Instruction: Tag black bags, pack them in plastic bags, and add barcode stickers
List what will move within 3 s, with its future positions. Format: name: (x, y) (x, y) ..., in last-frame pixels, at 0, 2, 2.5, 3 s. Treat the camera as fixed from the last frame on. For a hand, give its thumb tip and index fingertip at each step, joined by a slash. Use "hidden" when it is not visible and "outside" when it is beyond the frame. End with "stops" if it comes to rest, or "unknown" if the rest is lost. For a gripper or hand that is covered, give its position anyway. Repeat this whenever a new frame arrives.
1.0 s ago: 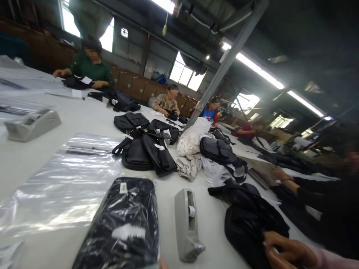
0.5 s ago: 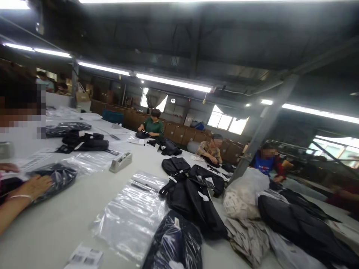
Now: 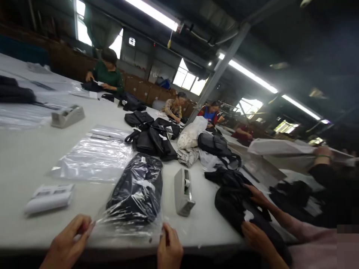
black bag in clear plastic bag: (137, 191) hidden (139, 175) (139, 179)
right hand: (162, 231)/(159, 224) (120, 202)/(134, 179) (124, 211)/(134, 186) (154, 221)/(151, 224)

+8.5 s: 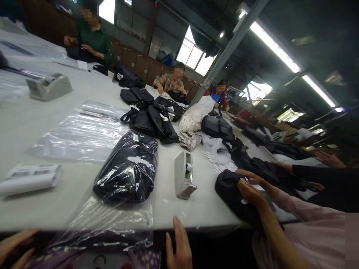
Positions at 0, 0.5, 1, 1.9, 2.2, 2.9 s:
right hand: (170, 232)/(170, 219) (151, 220)/(136, 224) (151, 201)/(143, 205) (160, 181)/(153, 187) (156, 179)/(151, 190) (154, 183)/(150, 184)

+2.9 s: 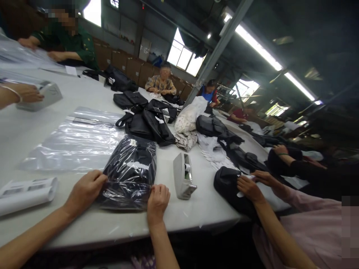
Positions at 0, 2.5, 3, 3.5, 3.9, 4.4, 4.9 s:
piece of clear tape: hidden (195, 188) (194, 206) (152, 188) (146, 180) hidden hidden
right hand: (155, 187)/(151, 189) (198, 187)/(197, 192) (192, 199)/(190, 207) (155, 187)/(151, 191) (147, 185)/(148, 182) (151, 167)/(151, 168) (140, 192)/(142, 174)

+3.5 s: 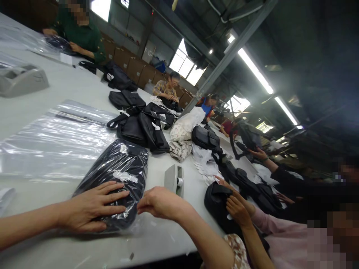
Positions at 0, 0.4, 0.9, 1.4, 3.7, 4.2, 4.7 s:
piece of clear tape: (137, 209) (132, 195) hidden hidden hidden hidden hidden
piece of clear tape: hidden hidden hidden hidden (187, 204) (181, 219) (126, 199)
left hand: (104, 222)/(125, 210) (104, 222)/(126, 208) (105, 221)/(126, 207) (80, 226)/(97, 206) unknown
right hand: (141, 209)/(136, 213) (132, 201)/(133, 198) (140, 180)/(140, 181) (123, 210)/(128, 188) (188, 200)/(187, 206) (180, 216)/(177, 227) (129, 194)/(126, 200)

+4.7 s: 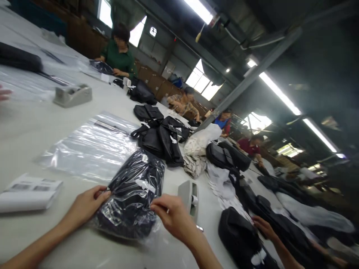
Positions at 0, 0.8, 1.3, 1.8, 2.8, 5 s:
black bag in clear plastic bag: (132, 195) (128, 190) (132, 191) (133, 199) (112, 201) (124, 201)
white barcode sticker sheet: (30, 194) (30, 194) (30, 194) (30, 194) (30, 194) (65, 238)
piece of clear tape: (149, 208) (118, 178) hidden hidden hidden hidden
left hand: (109, 190)/(107, 190) (109, 188)/(111, 189) (116, 187)/(110, 196) (113, 189)/(115, 200) (151, 231)/(161, 208) (35, 238)/(33, 203)
right hand: (152, 205)/(149, 210) (116, 183)/(123, 181) (153, 190)/(159, 181) unknown

